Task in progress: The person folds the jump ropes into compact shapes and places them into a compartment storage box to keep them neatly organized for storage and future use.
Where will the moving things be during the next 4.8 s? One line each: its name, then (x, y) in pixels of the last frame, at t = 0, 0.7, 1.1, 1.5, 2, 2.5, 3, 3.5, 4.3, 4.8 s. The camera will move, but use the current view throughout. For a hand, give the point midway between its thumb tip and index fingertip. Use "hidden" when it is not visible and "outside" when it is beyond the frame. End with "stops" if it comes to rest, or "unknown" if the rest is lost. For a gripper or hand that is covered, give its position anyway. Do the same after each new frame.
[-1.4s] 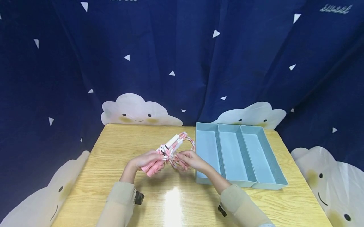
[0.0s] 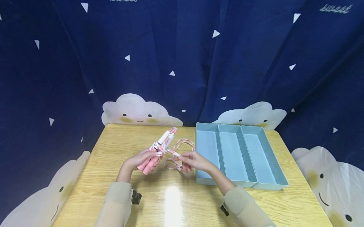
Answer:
pink and white jump rope: (159, 150) (156, 149) (158, 151) (162, 155) (165, 161) (170, 169) (174, 173) (175, 177) (173, 173) (173, 168)
left hand: (160, 157) (158, 156) (159, 158) (160, 165) (160, 171) (164, 179) (168, 184) (167, 187) (167, 183) (168, 179)

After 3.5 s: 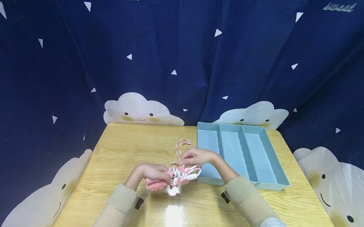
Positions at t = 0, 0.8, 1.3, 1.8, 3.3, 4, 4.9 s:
pink and white jump rope: (176, 175) (175, 171) (174, 167) (172, 159) (167, 151) (166, 149) (162, 146)
left hand: (169, 185) (168, 182) (169, 177) (168, 170) (165, 160) (166, 158) (164, 155)
right hand: (185, 165) (180, 161) (181, 162) (180, 160) (178, 160) (177, 159) (181, 158)

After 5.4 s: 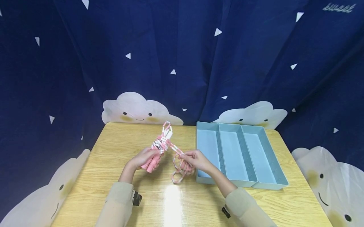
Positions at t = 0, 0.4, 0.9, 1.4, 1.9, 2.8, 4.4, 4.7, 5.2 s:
pink and white jump rope: (160, 146) (157, 144) (159, 146) (164, 152) (168, 161) (173, 174) (174, 172) (174, 170) (173, 166)
left hand: (163, 155) (160, 152) (161, 155) (162, 163) (164, 172) (166, 184) (167, 182) (168, 180) (167, 175)

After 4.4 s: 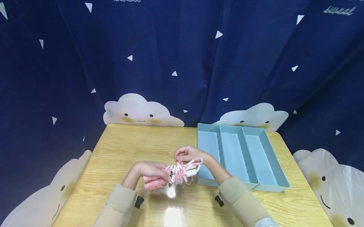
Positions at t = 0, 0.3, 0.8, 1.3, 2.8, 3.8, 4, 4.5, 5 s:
pink and white jump rope: (175, 173) (175, 172) (174, 167) (172, 161) (169, 151) (164, 147) stops
left hand: (168, 183) (169, 181) (168, 176) (168, 172) (167, 165) (164, 160) stops

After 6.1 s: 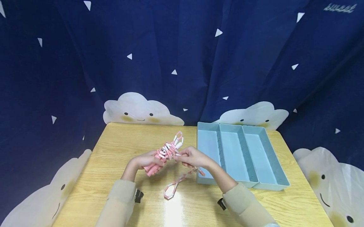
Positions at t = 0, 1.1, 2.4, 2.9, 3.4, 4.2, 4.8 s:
pink and white jump rope: (167, 153) (168, 160) (174, 171) (176, 173) (177, 172) (175, 165) (174, 158)
left hand: (166, 164) (165, 172) (168, 183) (171, 183) (171, 184) (170, 178) (172, 172)
right hand: (180, 161) (182, 156) (181, 159) (180, 160) (182, 158) (178, 152) unknown

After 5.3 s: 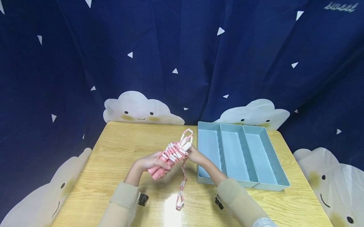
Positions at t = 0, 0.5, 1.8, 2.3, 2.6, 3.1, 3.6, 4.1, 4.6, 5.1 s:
pink and white jump rope: (173, 153) (173, 149) (169, 145) stops
left hand: (172, 167) (174, 161) (171, 158) stops
right hand: (182, 149) (183, 151) (183, 151) (183, 153) (183, 153) (185, 155) (186, 155) (188, 156) (188, 156) (191, 155)

